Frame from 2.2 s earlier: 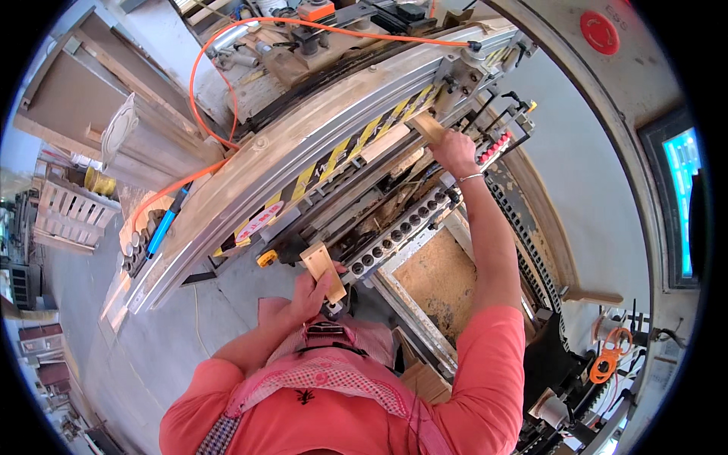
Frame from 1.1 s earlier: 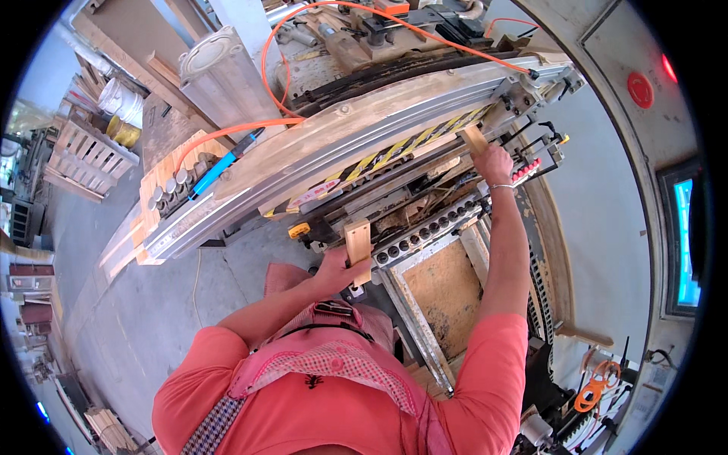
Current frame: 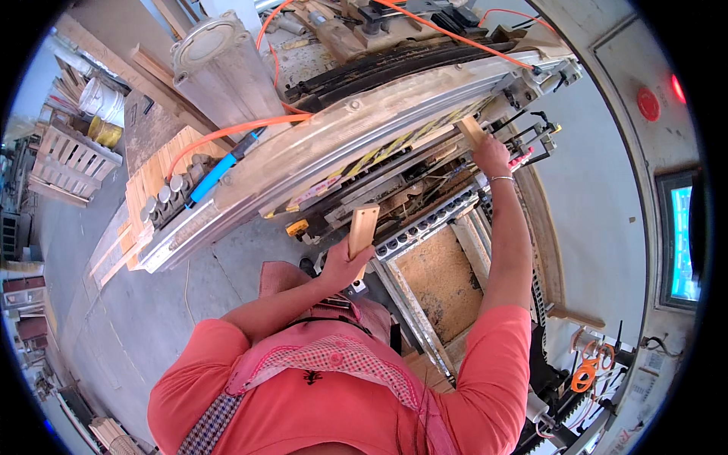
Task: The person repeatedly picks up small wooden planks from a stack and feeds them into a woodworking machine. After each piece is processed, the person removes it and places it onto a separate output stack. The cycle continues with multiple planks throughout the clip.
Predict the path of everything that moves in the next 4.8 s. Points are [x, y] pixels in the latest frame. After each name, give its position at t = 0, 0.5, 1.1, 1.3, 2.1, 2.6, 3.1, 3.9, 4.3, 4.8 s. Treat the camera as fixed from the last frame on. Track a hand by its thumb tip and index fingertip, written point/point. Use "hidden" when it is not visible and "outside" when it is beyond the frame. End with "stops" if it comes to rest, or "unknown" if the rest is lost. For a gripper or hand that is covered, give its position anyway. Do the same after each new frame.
small wooden plank: [362, 239] [360, 235] [358, 235] [358, 235] [357, 236] [357, 237] [373, 234] [119, 256] [141, 206] [152, 203]
small wooden plank: [474, 135] [476, 136] [475, 136] [475, 134] [468, 136] [467, 133] [468, 135] [470, 143] [475, 155] [475, 155]
left hand: [371, 250]/[366, 242] [369, 251]/[363, 240] [368, 251]/[363, 240] [367, 251]/[363, 242] [366, 252]/[362, 246] [367, 252]/[363, 245] [375, 253]/[370, 242] [124, 250]/[125, 241] [138, 200]/[142, 198] [150, 200]/[154, 199]
right hand: [478, 150]/[487, 144] [469, 148]/[482, 144] [472, 148]/[479, 143] [471, 149]/[479, 144] [467, 151]/[475, 147] [465, 150]/[473, 146] [467, 150]/[477, 146] [471, 152]/[488, 140] [440, 244]/[447, 236] [431, 295]/[437, 291]

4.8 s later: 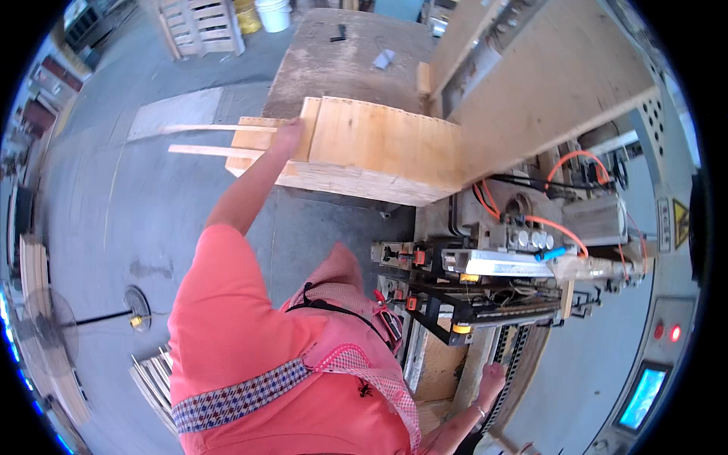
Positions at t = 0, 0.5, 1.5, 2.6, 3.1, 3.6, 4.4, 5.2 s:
small wooden plank: [566, 299] [566, 299] [566, 299] [567, 308] [516, 315] [494, 313] stops
small wooden plank: hidden hidden [483, 449] [566, 302] [556, 304] [560, 279] stops
left hand: [300, 122]/[302, 124] [310, 102]/[305, 89] [410, 280]/[419, 280] [501, 326]/[506, 318] [507, 320]/[511, 315] [489, 314]/[489, 311] stops
right hand: [489, 367]/[493, 366] [464, 407]/[466, 409] [471, 452]/outside [556, 317]/[561, 317] [546, 323]/[551, 320] [553, 291]/[559, 291] stops

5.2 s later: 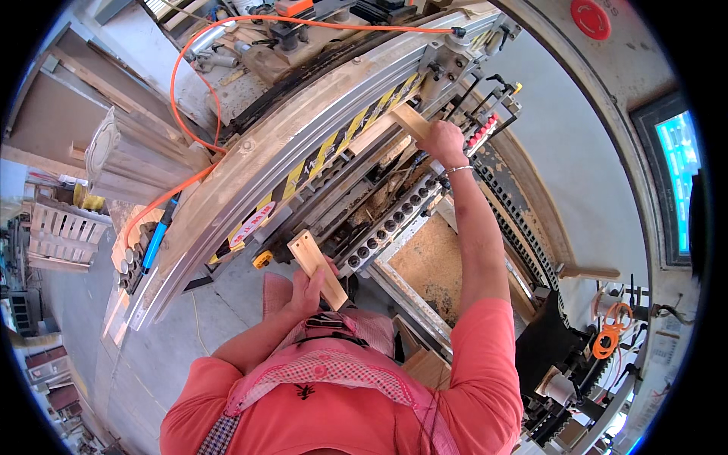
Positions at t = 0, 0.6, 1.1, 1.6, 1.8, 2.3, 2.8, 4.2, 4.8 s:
small wooden plank: [317, 270] [318, 270] [321, 270] [319, 273] [326, 277] [340, 279] [330, 271] stops
left hand: [322, 269]/[331, 264] [321, 270]/[330, 265] [324, 269]/[332, 267] [324, 270]/[334, 266] [331, 264]/[343, 263] [357, 286]/[354, 287] [340, 274]/[345, 272] [334, 268]/[343, 265] [332, 269]/[340, 265]

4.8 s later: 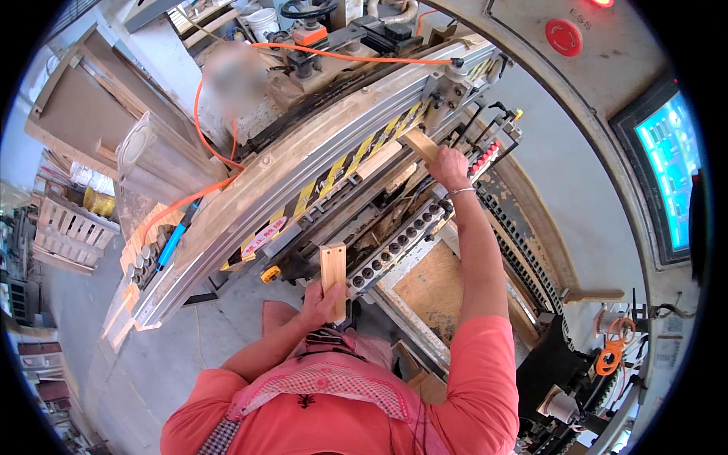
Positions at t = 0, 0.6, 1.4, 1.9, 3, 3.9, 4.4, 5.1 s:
small wooden plank: [333, 282] [332, 281] [329, 281] [204, 334] [146, 267] [120, 293] [120, 293] hidden
small wooden plank: [424, 148] [424, 146] [423, 146] [429, 148] [424, 163] stops
small wooden plank: hidden hidden hidden hidden hidden hidden [473, 450] [437, 158]
left hand: [337, 285]/[345, 282] [336, 286]/[345, 284] [333, 286]/[345, 281] [210, 330]/[212, 325] [145, 262]/[149, 258] [219, 326]/[224, 317] [236, 321]/[243, 316] [316, 323]/[323, 317]
right hand: [429, 164]/[441, 157] [429, 163]/[441, 156] [427, 159]/[442, 154] [437, 159]/[453, 147] [421, 311]/[431, 312] [468, 426]/[475, 431] [463, 448]/outside [454, 192]/[468, 188]

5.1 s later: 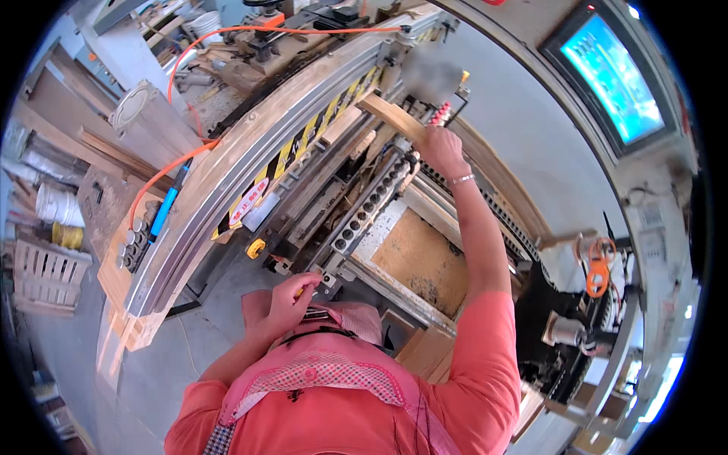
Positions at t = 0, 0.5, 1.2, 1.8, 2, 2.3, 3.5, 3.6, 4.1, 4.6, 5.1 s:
small wooden plank: [384, 115] [381, 112] [339, 207] [326, 230] stops
small wooden plank: [397, 117] [385, 108] [390, 134] [386, 114] [383, 113] [384, 114] [380, 111] [380, 112] [381, 111] [384, 112] [390, 114]
left hand: [311, 286]/[317, 278] [331, 257]/[337, 249] [347, 211]/[347, 198] [327, 230]/[332, 220] [328, 231]/[333, 221] [331, 232]/[336, 221] [328, 233]/[333, 222] [328, 232]/[332, 223] [329, 231]/[334, 219] [328, 226]/[334, 220] [337, 227]/[342, 229]
right hand: [417, 144]/[430, 140] [398, 127]/[403, 118] [401, 160]/[406, 147] [390, 131]/[403, 122] [389, 128]/[402, 123] [392, 127]/[403, 123] [385, 125]/[396, 121] [385, 124]/[396, 121] [386, 126]/[396, 119] [386, 124]/[398, 118] [392, 125]/[404, 118]

